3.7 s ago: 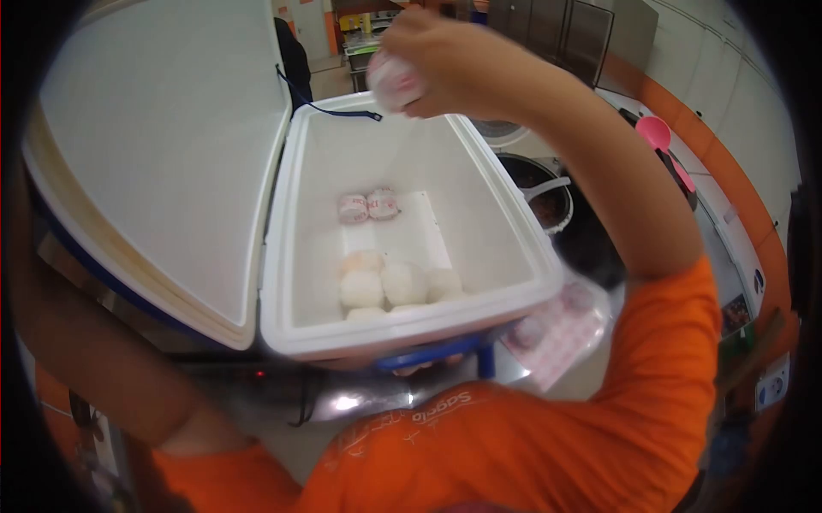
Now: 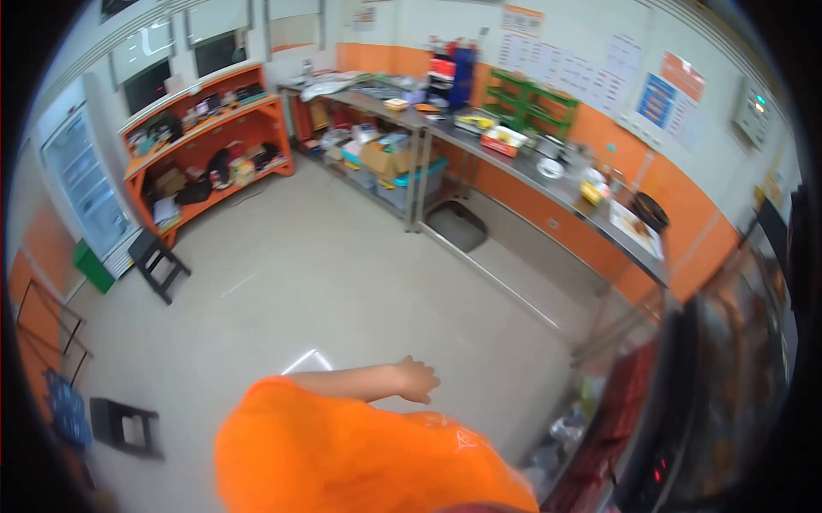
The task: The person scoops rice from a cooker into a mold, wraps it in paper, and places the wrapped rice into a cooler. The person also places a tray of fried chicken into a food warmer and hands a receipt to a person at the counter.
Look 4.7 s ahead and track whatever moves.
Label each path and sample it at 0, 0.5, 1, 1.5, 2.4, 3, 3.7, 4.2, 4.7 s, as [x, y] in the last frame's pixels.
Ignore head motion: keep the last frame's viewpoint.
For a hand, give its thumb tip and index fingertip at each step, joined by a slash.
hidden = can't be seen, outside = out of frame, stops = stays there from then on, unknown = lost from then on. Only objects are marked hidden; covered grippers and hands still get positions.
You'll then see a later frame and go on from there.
white paper receipt: hidden [195, 89] [195, 89] [195, 89] [195, 89] [194, 90] [213, 100] [211, 92] [214, 91]
left hand: [425, 404]/[431, 389] [312, 240]/[309, 237] [243, 322]/[244, 331] [238, 160]/[239, 162] [196, 110]/[195, 112] [192, 89]/[188, 92] [211, 99]/[210, 100] stops
right hand: [597, 512]/[606, 511] [489, 348]/[493, 342] [329, 171]/[329, 173] [340, 180]/[343, 183] [274, 133]/[276, 134] [286, 83]/[287, 85] [212, 95]/[212, 97] [212, 83]/[210, 86] [214, 80]/[213, 82]

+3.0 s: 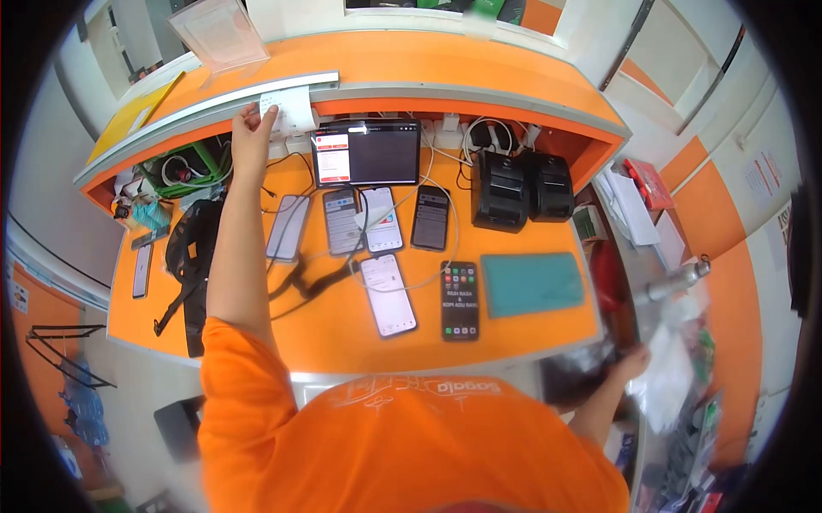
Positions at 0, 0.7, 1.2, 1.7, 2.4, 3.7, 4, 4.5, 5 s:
white paper receipt: [288, 109] [378, 277] [378, 249] [397, 231] [485, 52] [467, 35] [472, 31] outside hidden
left hand: [275, 109]/[256, 107] [366, 272]/[360, 259] [375, 300]/[377, 279] [388, 309]/[388, 294] [315, 343]/[312, 337] [310, 337]/[308, 336] [311, 337]/[308, 334] [316, 341]/[315, 340] [402, 376]/[405, 375]
right hand: [643, 345]/[639, 344] [382, 253]/[378, 246] [400, 187]/[381, 189] [425, 168]/[411, 166] [503, 32]/[503, 28] [477, 22]/[481, 13] [484, 18]/[489, 6] [551, 10]/[555, 1] [564, 476]/[552, 475]

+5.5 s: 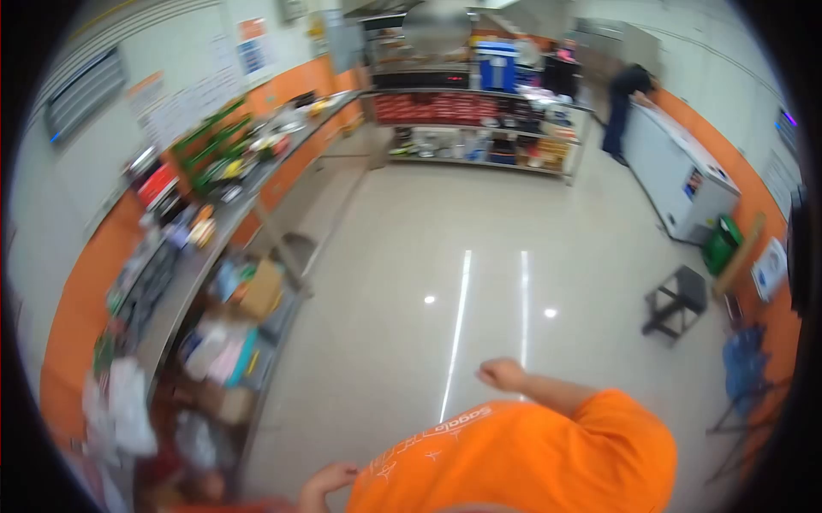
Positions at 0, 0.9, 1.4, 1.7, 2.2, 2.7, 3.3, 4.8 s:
left hand: [361, 478]/[361, 476] [504, 113]/[504, 115] [453, 118]/[449, 118] [476, 74]/[475, 72] [515, 51]/[518, 47] [518, 53]/[516, 53] unknown
right hand: [475, 376]/[485, 376] [581, 286]/[583, 295] [518, 114]/[519, 117] [515, 107]/[515, 110] [523, 94]/[524, 91] [524, 82]/[523, 84] unknown

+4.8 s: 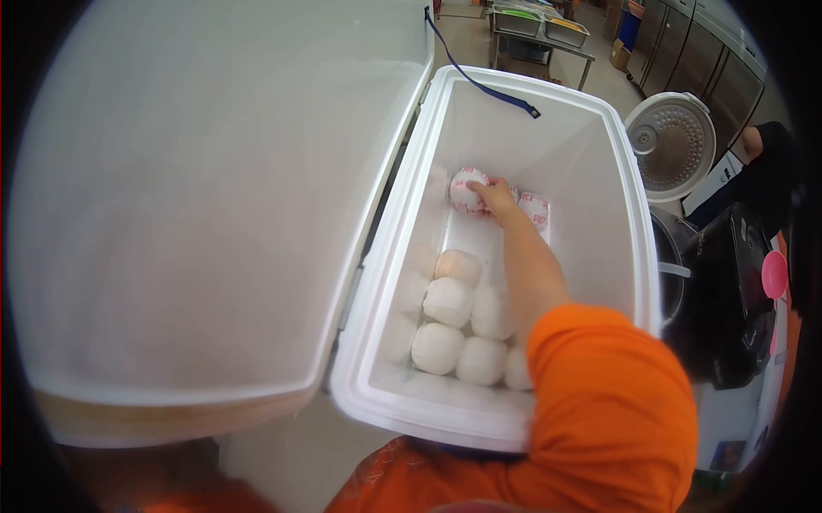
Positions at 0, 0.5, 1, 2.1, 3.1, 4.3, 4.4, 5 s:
blue cooler lid with white underside: hidden hidden [285, 137] [215, 141] hidden [603, 293] stops
rice ball wrapped in red-printed paper: [633, 381] [633, 381] [633, 381] [613, 163] hidden hidden hidden hidden
small white bowl-shaped rice mold: [662, 403] [662, 403] [662, 403] [662, 403] [662, 403] [662, 403] [662, 402] [615, 411]

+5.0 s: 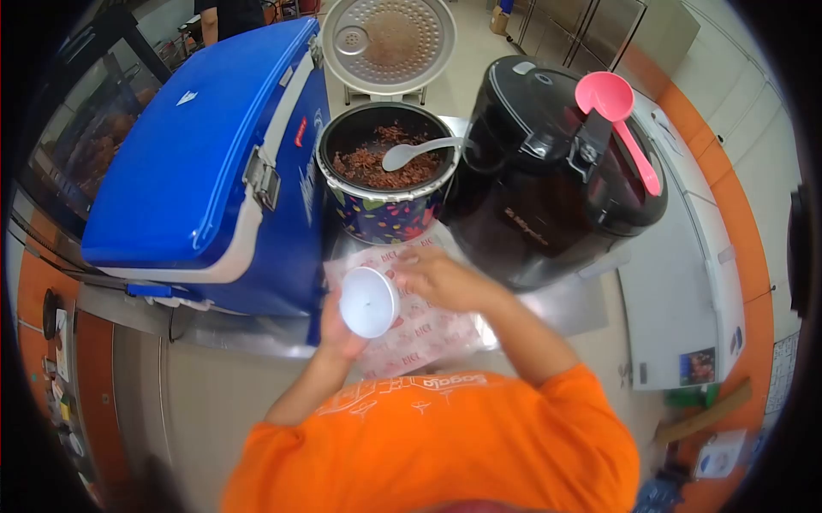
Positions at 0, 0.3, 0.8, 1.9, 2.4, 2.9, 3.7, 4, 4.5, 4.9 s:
small white bowl-shaped rice mold: [369, 303] [365, 289] [359, 275] [337, 203] [370, 115] [368, 117] [346, 231] [350, 229] [341, 221] [361, 131]
white rice paddle: [416, 150] [403, 152] [425, 145] [379, 149] [403, 67] [400, 100] [401, 164] [383, 165] [370, 164] [401, 92]
left hand: [329, 279]/[374, 265] [329, 259]/[365, 254] [324, 247]/[366, 243] [301, 194]/[332, 180] [331, 103]/[361, 95] [326, 107]/[363, 95] [308, 217]/[341, 210] [311, 214]/[344, 206] [304, 208]/[336, 198] [327, 115]/[349, 112]
right hand: [402, 275]/[395, 261] [415, 146]/[418, 143] [421, 144]/[436, 137] [391, 151]/[392, 147] [419, 83]/[418, 75] [404, 104]/[396, 88] [417, 159]/[417, 153] [394, 163]/[384, 160] [387, 165]/[377, 158] [410, 113]/[414, 96]

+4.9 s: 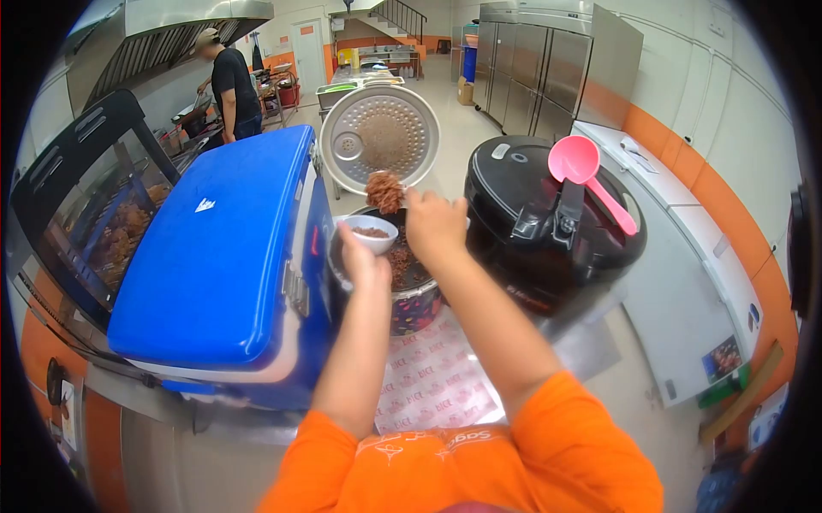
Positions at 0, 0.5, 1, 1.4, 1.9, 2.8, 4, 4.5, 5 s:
small white bowl-shaped rice mold: [369, 235] [374, 226] [374, 228] [367, 221] [355, 209] [370, 325] [366, 234] [375, 234] [371, 241]
white rice paddle: [401, 198] [391, 223] [391, 219] [384, 210] [419, 230] [383, 273] [393, 210] [398, 208] [390, 228]
left hand: [337, 223]/[355, 218] [336, 221]/[363, 210] [335, 217]/[365, 207] [333, 210]/[354, 208] [320, 215]/[339, 203] [330, 318]/[362, 306] [331, 231]/[353, 218] [337, 229]/[359, 215] [333, 230]/[360, 215]
right hand: [412, 216]/[412, 199] [405, 235]/[407, 222] [413, 235]/[408, 213] [402, 219]/[404, 206] [432, 253]/[431, 239] [396, 276]/[382, 271] [414, 223]/[405, 199] [413, 226]/[411, 214] [414, 241]/[409, 218]

